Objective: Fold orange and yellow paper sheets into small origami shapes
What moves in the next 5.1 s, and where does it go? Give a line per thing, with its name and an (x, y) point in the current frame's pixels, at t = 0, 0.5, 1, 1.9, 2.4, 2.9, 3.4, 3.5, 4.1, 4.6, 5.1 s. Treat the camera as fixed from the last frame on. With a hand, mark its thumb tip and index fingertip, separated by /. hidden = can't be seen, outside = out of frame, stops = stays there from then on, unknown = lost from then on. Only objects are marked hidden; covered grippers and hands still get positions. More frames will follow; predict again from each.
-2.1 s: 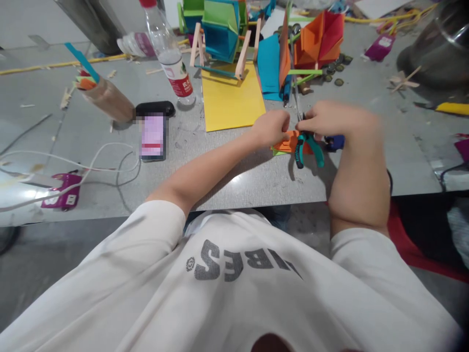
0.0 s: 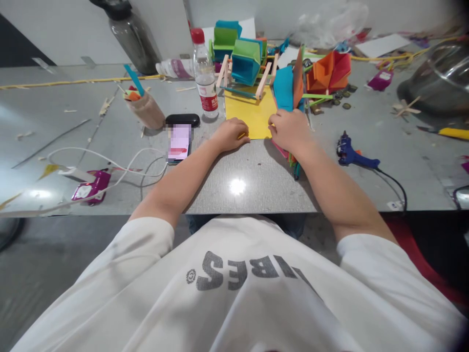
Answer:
folded orange paper: (312, 154) (312, 154) (312, 154) (312, 154) (312, 154) (312, 154) (302, 150) (306, 151) (313, 151) (319, 150) (319, 150)
teal-handled pliers: (298, 169) (298, 169) (298, 169) (298, 169) (298, 169) (298, 169) (303, 155) (307, 156) (307, 158) (304, 158) (304, 158)
yellow paper sheet: (251, 114) (253, 114) (254, 113) (259, 119) (261, 164) (242, 184) (239, 154) (238, 154) (238, 161) (234, 153) (237, 147)
stack of folded colored papers: (292, 160) (292, 160) (292, 160) (292, 160) (292, 160) (292, 160) (298, 152) (301, 153) stops
left hand: (248, 140)/(248, 138) (243, 131)/(246, 133) (246, 138)/(244, 133) unknown
right hand: (272, 125)/(270, 127) (270, 132)/(268, 132) (266, 133)/(261, 137) (290, 131)/(283, 132) (278, 201)/(273, 209) (266, 235)/(260, 223) (290, 160)/(299, 146) (296, 162)/(304, 145) (302, 152)/(309, 144) (272, 175)/(256, 169) (259, 162)/(254, 164)

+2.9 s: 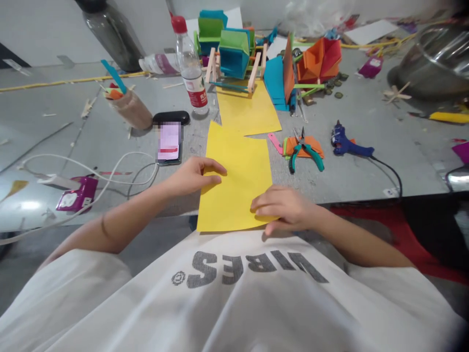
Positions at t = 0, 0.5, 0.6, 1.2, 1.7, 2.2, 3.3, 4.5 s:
folded orange paper: (306, 147) (297, 142) (300, 143) (308, 142) (313, 141) stops
yellow paper sheet: (235, 180) (235, 150) (234, 150) (235, 157) (231, 149) (234, 142) (237, 130) (242, 163)
left hand: (220, 179)/(223, 175) (212, 160)/(219, 159) (211, 159)/(219, 160) (215, 161)/(216, 157) (212, 156)/(213, 148) (215, 160)/(215, 139) (220, 151)/(189, 119) (242, 183)/(242, 179)
right hand: (264, 231)/(258, 220) (285, 153)/(293, 138) (291, 155)/(298, 137) (297, 144)/(303, 135) (267, 170)/(251, 164) (253, 156)/(248, 160) (244, 131)/(262, 112) (238, 156)/(235, 135)

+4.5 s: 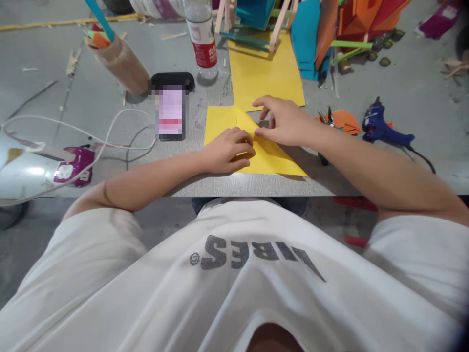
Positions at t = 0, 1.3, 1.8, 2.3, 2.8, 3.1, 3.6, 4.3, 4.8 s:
left hand: (251, 167)/(251, 162) (251, 165)/(260, 150) stops
right hand: (249, 136)/(248, 109) (273, 165)/(264, 134) (276, 147)/(269, 135) (274, 164)/(277, 147) (279, 168)/(282, 151) (280, 169)/(286, 151) (285, 170)/(286, 149) (299, 161)/(292, 135) (263, 159)/(257, 160)

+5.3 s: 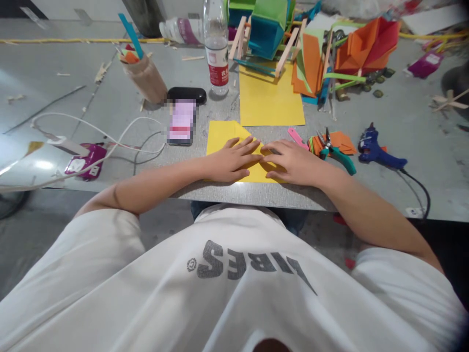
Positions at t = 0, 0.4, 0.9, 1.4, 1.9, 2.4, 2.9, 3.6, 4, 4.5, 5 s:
yellow paper sheet: (249, 157) (252, 167) (251, 164) stops
left hand: (249, 175)/(263, 160) (250, 187)/(264, 163) (250, 187)/(260, 159) (250, 190)/(261, 159) (250, 192)/(260, 159) (249, 186)/(259, 154) (250, 183)/(257, 153) (253, 175)/(254, 146) (250, 170)/(255, 146) (249, 170)/(253, 144) (248, 172)/(249, 139)
right hand: (265, 175)/(258, 165) (266, 188)/(255, 171) (265, 185)/(252, 167) (265, 185)/(252, 165) (266, 185)/(253, 167) (265, 186)/(253, 167) (266, 186)/(252, 165) (273, 179)/(262, 164) (291, 188)/(279, 177) (309, 204)/(299, 195) (313, 206)/(311, 206)

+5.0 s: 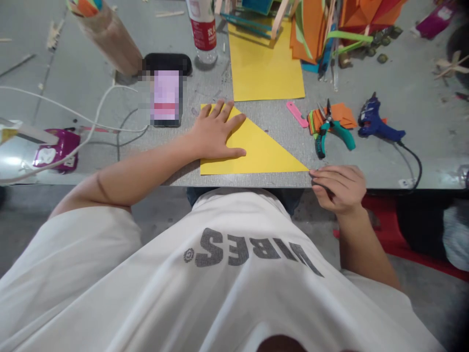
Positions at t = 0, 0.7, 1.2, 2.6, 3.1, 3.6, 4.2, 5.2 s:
yellow paper sheet: (246, 144) (247, 145) (245, 146) (240, 146) (247, 143) (247, 142) (266, 142) (245, 151)
left hand: (245, 153)/(244, 116) (245, 153)/(244, 117) (246, 152)/(244, 116) (184, 78)/(185, 84) (165, 66)/(163, 74) (160, 84)/(168, 87) (165, 54)/(181, 53) (242, 147)/(245, 127)
right hand: (311, 184)/(310, 184) (294, 178)/(287, 166) (259, 160)/(254, 146) (255, 167)/(250, 162) (255, 167)/(251, 164) (255, 167)/(251, 163) (258, 170)/(229, 163) (241, 178)/(224, 185)

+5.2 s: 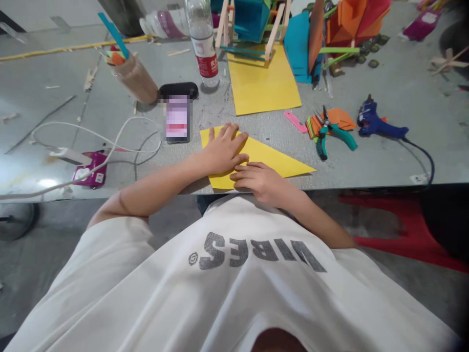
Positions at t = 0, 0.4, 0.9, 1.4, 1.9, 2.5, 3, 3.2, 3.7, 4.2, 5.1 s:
yellow paper sheet: (249, 158) (249, 158) (249, 157) (249, 158) (249, 160) (250, 160) (247, 162) (250, 165) (254, 166) (259, 113) (268, 108)
left hand: (246, 155)/(248, 137) (252, 154)/(252, 131) (252, 155)/(250, 130) (251, 157)/(249, 130) (250, 158)/(249, 130) (249, 159)/(254, 135) (249, 155)/(238, 125) (247, 151)/(239, 127) (246, 151)/(245, 132) (234, 128)/(211, 90) (214, 123)/(213, 115)
right hand: (247, 184)/(231, 191) (258, 177)/(249, 176) (257, 178)/(249, 175) (256, 178)/(249, 176) (265, 178)/(274, 154) (291, 189)/(297, 166) (262, 193)/(262, 176) (264, 189)/(266, 181) (255, 159)/(251, 134) (268, 99)/(275, 97) (303, 86)/(298, 86)

